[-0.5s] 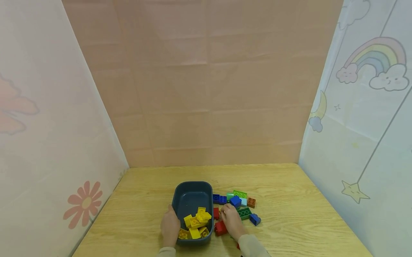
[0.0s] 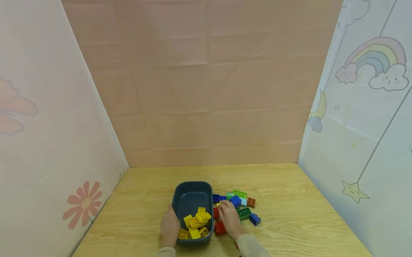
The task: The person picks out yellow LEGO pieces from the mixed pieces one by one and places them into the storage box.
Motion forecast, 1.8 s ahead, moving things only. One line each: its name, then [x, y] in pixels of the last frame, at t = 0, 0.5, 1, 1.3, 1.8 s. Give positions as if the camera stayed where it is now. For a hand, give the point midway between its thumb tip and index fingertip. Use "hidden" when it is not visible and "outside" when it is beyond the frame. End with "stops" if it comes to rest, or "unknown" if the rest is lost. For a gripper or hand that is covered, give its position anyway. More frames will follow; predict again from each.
small yellow LEGO brick: [218, 205] [215, 203] [208, 204] [204, 206] [202, 210]
right hand: [221, 211] [217, 210] [210, 213] [206, 214] [205, 217]

